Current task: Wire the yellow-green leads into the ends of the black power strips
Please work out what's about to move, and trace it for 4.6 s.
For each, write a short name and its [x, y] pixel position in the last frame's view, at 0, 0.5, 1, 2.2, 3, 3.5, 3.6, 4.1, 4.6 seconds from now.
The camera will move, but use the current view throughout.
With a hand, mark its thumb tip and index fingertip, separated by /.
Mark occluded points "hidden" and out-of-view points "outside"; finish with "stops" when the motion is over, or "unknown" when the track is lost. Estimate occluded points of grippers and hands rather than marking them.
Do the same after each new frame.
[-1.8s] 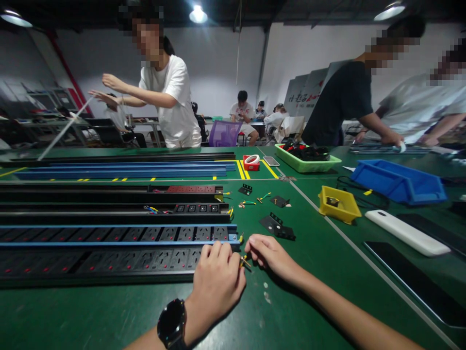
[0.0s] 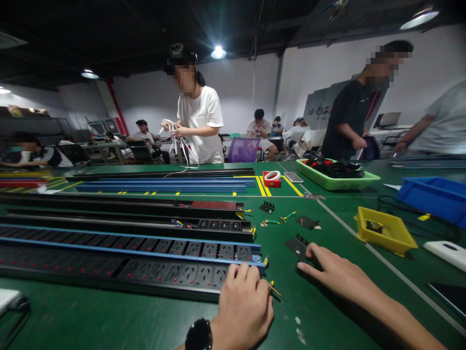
black metal end bracket: [311, 261] [309, 266] [307, 272] [275, 296] stops
left hand: [271, 295]/[265, 294] [272, 296]/[264, 294] [271, 295]/[265, 295] [273, 310]/[267, 297] [272, 296]/[267, 293] [272, 296]/[272, 284] [272, 296]/[273, 283] [271, 295]/[276, 290] [273, 298]/[276, 292]

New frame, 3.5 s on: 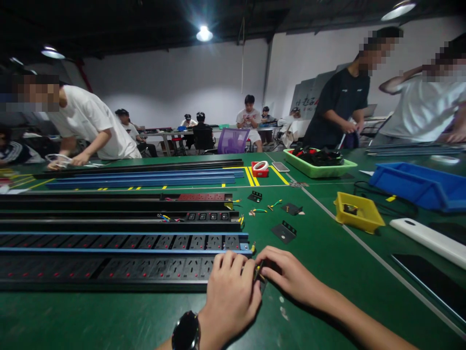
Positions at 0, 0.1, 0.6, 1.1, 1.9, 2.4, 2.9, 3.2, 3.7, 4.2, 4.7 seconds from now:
left hand: [258, 282]/[258, 270] [258, 281]/[259, 269] [257, 280]/[262, 275] [259, 283]/[261, 277] [258, 283]/[261, 269] [258, 282]/[260, 269] [258, 282]/[260, 273] [256, 280]/[257, 280] [252, 276]/[252, 287] stops
right hand: [261, 268]/[257, 269] [261, 268]/[257, 269] [261, 268]/[258, 270] [261, 268]/[256, 269] [261, 268]/[255, 266] [261, 267]/[253, 263] [276, 236]/[271, 245] [299, 216]/[296, 227] [292, 222]/[291, 231] [289, 221]/[288, 233] [287, 222]/[287, 233]

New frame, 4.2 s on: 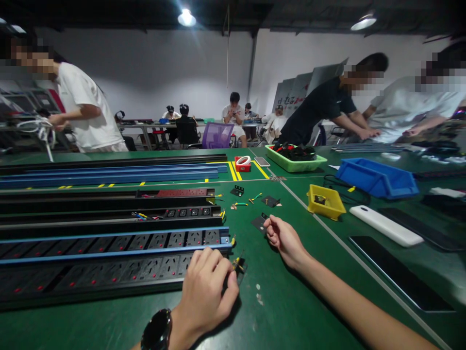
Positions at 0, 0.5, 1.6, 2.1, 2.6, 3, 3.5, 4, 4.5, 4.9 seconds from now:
left hand: [230, 271]/[230, 280] [231, 270]/[231, 280] [231, 269]/[232, 278] [230, 273]/[231, 281] [230, 275]/[230, 281] [229, 276]/[230, 282] [228, 276]/[230, 283] [223, 251]/[228, 246] [230, 205]/[226, 206] [222, 200]/[219, 203]
right hand: [266, 214]/[266, 225] [265, 215]/[265, 226] [264, 215]/[263, 227] [276, 207]/[275, 213] [266, 195]/[269, 194] [265, 200]/[267, 202] [230, 203]/[231, 202] [228, 204]/[233, 207] [225, 202]/[231, 203] [225, 199]/[227, 199]

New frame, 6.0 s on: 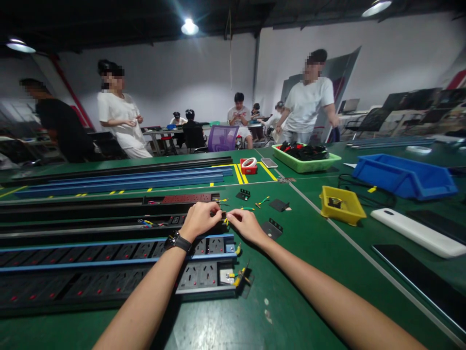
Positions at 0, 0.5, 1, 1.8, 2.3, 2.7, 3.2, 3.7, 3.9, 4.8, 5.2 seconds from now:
left hand: [219, 211]/[219, 215] [220, 214]/[220, 217] [220, 214]/[221, 216] [223, 215]/[224, 217] [224, 217]/[225, 216] stops

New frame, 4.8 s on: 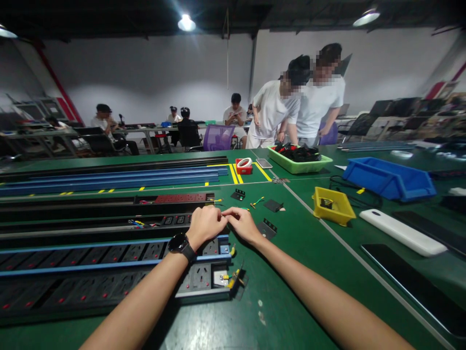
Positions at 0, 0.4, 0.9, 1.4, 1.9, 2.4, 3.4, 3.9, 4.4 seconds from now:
black metal end bracket: [267, 228] [267, 228] [267, 228] [267, 228] [264, 229] [263, 227] [271, 217] [268, 222] [235, 215]
right hand: [227, 217]/[220, 217] [227, 216]/[221, 216] [233, 215]/[225, 206] [276, 224]/[266, 213] [274, 225]/[265, 225] [275, 223]/[265, 222] [276, 225]/[266, 207] [268, 228]/[264, 215] [237, 216]/[235, 217]

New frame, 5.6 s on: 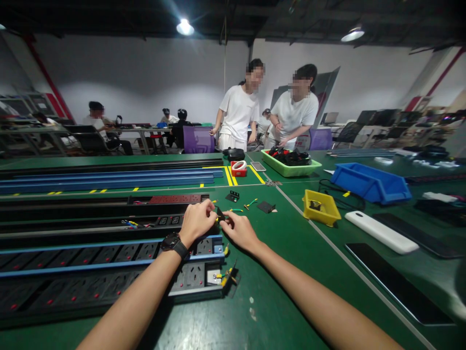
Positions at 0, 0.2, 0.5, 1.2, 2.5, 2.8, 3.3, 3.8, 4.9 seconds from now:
right hand: [222, 223]/[218, 216] [222, 225]/[218, 216] [223, 228]/[217, 215] [224, 231]/[217, 215] [228, 231]/[217, 215] [228, 231]/[217, 215] [227, 230]/[217, 215] [230, 222]/[224, 213] [256, 209]/[249, 201]

